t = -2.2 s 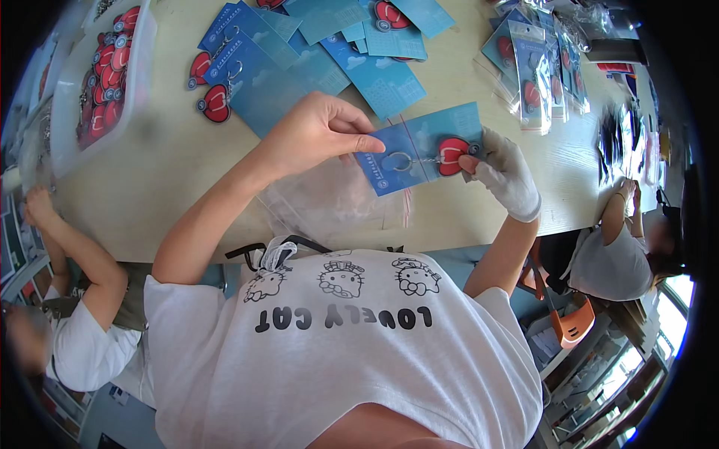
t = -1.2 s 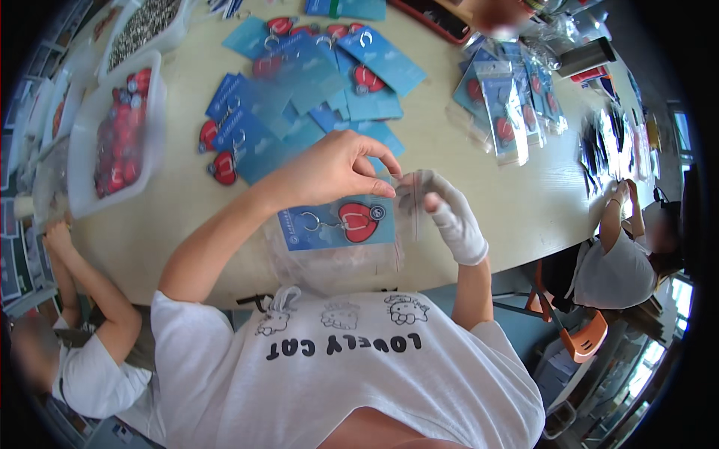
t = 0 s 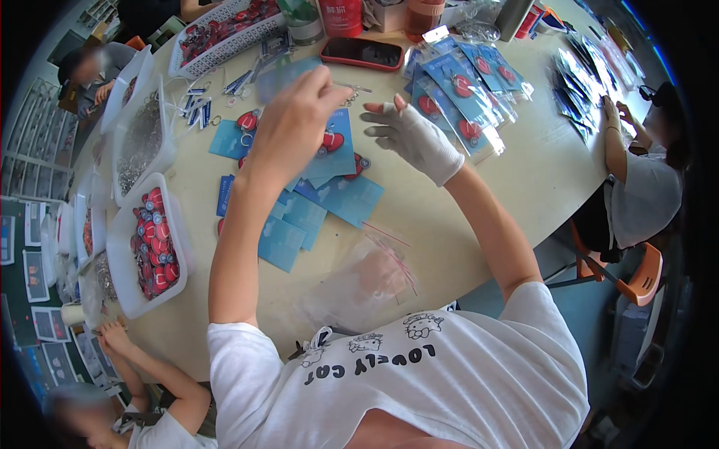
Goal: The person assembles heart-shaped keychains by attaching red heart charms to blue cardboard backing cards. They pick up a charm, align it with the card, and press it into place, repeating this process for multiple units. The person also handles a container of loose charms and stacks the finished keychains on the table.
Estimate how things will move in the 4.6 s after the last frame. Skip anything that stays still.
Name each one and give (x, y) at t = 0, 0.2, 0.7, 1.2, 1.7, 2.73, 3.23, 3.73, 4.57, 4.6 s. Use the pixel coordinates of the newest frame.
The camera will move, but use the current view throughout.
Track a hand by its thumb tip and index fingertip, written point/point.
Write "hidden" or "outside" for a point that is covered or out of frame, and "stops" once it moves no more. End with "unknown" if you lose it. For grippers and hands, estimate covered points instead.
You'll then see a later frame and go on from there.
blue card with heart keychain: (286, 81) (313, 98) (322, 131) (315, 143) (322, 159) (414, 175) (419, 176) (417, 193) (383, 241) (383, 245)
clear zip bag: hidden hidden hidden hidden hidden (356, 265) (360, 255) (364, 259) (382, 247) (382, 249)
left hand: (332, 107)/(341, 91) (339, 143)/(341, 140) (288, 119)/(293, 119) (270, 125)/(286, 123) (279, 156)/(291, 145) (342, 248)/(344, 234) (347, 255)/(348, 240) (348, 247)/(349, 241) (370, 252)/(358, 255) (372, 253)/(359, 256)
right hand: (399, 94)/(365, 110) (395, 103)/(354, 122) (376, 153)/(366, 132) (372, 169)/(370, 162) (378, 151)/(361, 146) (453, 166)/(449, 162) (458, 168)/(451, 168) (451, 173)/(440, 164) (420, 215)/(411, 211) (415, 220)/(407, 217)

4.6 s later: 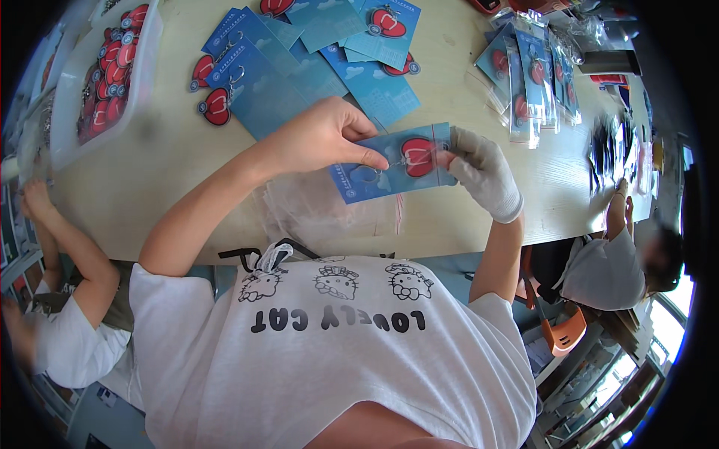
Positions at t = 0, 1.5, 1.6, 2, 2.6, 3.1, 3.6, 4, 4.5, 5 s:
blue card with heart keychain: (393, 164) (534, 66) stops
blue card with heart keychain: (382, 31) (377, 33) (378, 31) outside outside outside (402, 8) (443, 87) (460, 101) (434, 145)
clear zip bag: (380, 167) (535, 72) stops
clear zip bag: hidden hidden hidden hidden hidden hidden hidden (346, 181) (357, 147) (369, 166)
left hand: (381, 167)/(361, 163) (409, 5)/outside (411, 6)/outside outside outside outside outside (355, 171)/(342, 139) (350, 147)/(348, 144) (375, 150)/(371, 149)
right hand: (441, 157)/(433, 148) (393, 93)/(398, 64) (394, 91)/(398, 64) (439, 71)/(456, 51) (388, 26)/(428, 22) (430, 41)/(454, 38) (435, 48)/(434, 35) (483, 122)/(472, 105) (504, 128)/(493, 106) (479, 140)/(469, 123)

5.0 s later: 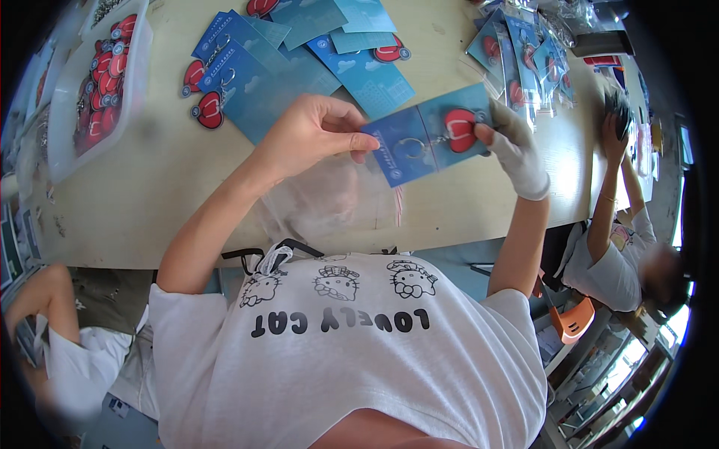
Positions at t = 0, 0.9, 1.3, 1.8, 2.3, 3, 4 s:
blue card with heart keychain: (429, 135) (396, 146) (371, 172) (358, 173) (509, 67) stops
blue card with heart keychain: (309, 18) (309, 18) (309, 18) (309, 18) (309, 18) outside outside
clear zip bag: (365, 161) (361, 163) (369, 174) (361, 173) (511, 76) stops
left hand: (370, 143)/(366, 142) (363, 166)/(355, 160) (380, 171)/(372, 166) (389, 165)/(379, 154) outside outside outside
right hand: (474, 126)/(463, 111) (434, 149)/(428, 114) (431, 156)/(426, 140) (430, 170)/(431, 158) (530, 110)/(550, 107) (375, 52)/(412, 6) (374, 56)/(410, 43)

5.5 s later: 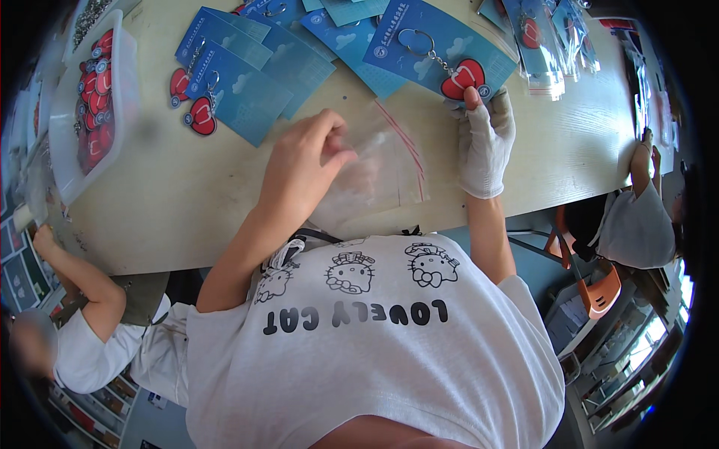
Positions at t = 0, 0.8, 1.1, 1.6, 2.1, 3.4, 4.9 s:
blue card with heart keychain: (440, 54) (458, 62) (454, 87) (391, 121) (391, 130) (425, 83) (545, 52)
clear zip bag: (362, 163) (364, 133) (354, 135) (338, 164) (343, 153) (430, 84) (548, 57)
left hand: (346, 156)/(338, 127) (348, 123)/(345, 119) (359, 113)/(356, 110) (378, 147)/(380, 102) (368, 145)/(366, 82) (385, 22)/(379, 13) outside
right hand: (472, 95)/(473, 77) (506, 85)/(496, 63) (503, 95)/(495, 73) (438, 120)/(431, 84) (446, 124)/(436, 108) (483, 116)/(482, 109) outside

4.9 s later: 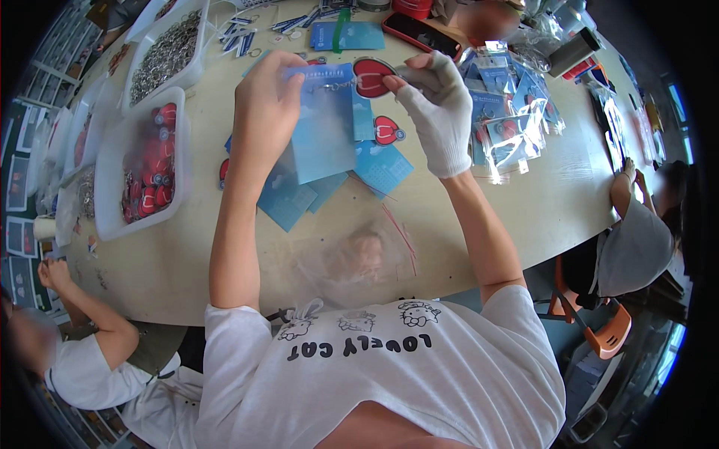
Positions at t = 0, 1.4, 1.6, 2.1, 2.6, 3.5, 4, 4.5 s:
blue card with heart keychain: (324, 121) (392, 141) (418, 143) (432, 170) (405, 210) (424, 182) (460, 109) (460, 109)
blue card with heart keychain: (362, 118) (362, 118) (362, 118) (362, 118) (362, 118) (362, 118) (341, 108) (367, 69)
clear zip bag: hidden (364, 247) (361, 251) (361, 237) (372, 235) (426, 182) (462, 115) (462, 115)
left hand: (299, 75)/(300, 64) (358, 233)/(344, 194) (353, 252)/(347, 228) (361, 237)/(355, 232) (383, 226)/(377, 220) (390, 165)/(376, 145) (328, 118)/(315, 91) (329, 72)/(325, 61)
right hand: (396, 84)/(401, 71) (426, 182)/(409, 161) (453, 182)/(442, 166) (480, 170)/(475, 144) (444, 196)/(428, 170) (485, 186)/(477, 178) (369, 96)/(389, 86) (412, 51)/(411, 41)

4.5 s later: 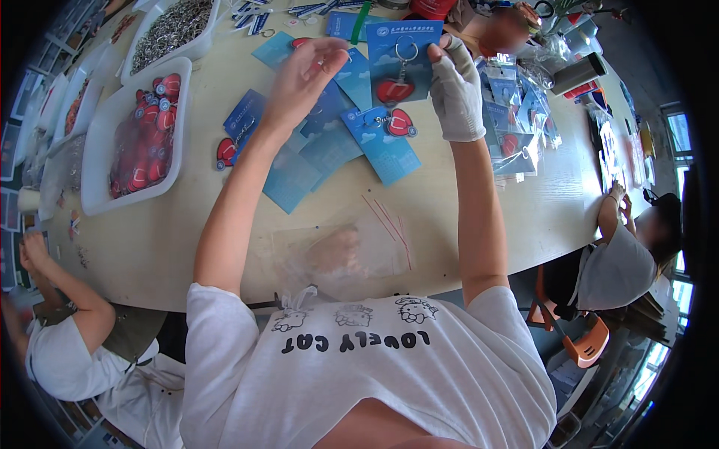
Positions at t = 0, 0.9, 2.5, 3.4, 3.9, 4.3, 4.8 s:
blue card with heart keychain: (402, 62) (415, 139) (440, 183) (371, 230) (392, 206) (504, 115) (504, 115)
blue card with heart keychain: (382, 144) (382, 144) (382, 144) (382, 144) (382, 144) (382, 144) (407, 157)
clear zip bag: hidden (356, 248) (364, 222) (369, 232) (392, 207) (506, 121) (506, 121)
left hand: (350, 60)/(345, 49) (345, 244)/(337, 212) (373, 212)/(361, 211) (378, 217)/(372, 210) (408, 182)/(399, 166) (362, 118)/(345, 97) (377, 145)/(358, 113)
right hand: (432, 53)/(432, 43) (440, 168)/(437, 157) (477, 178)/(464, 158) (423, 213)/(416, 202) (455, 202)/(446, 194) (435, 141)/(462, 116) (422, 166)/(418, 152)

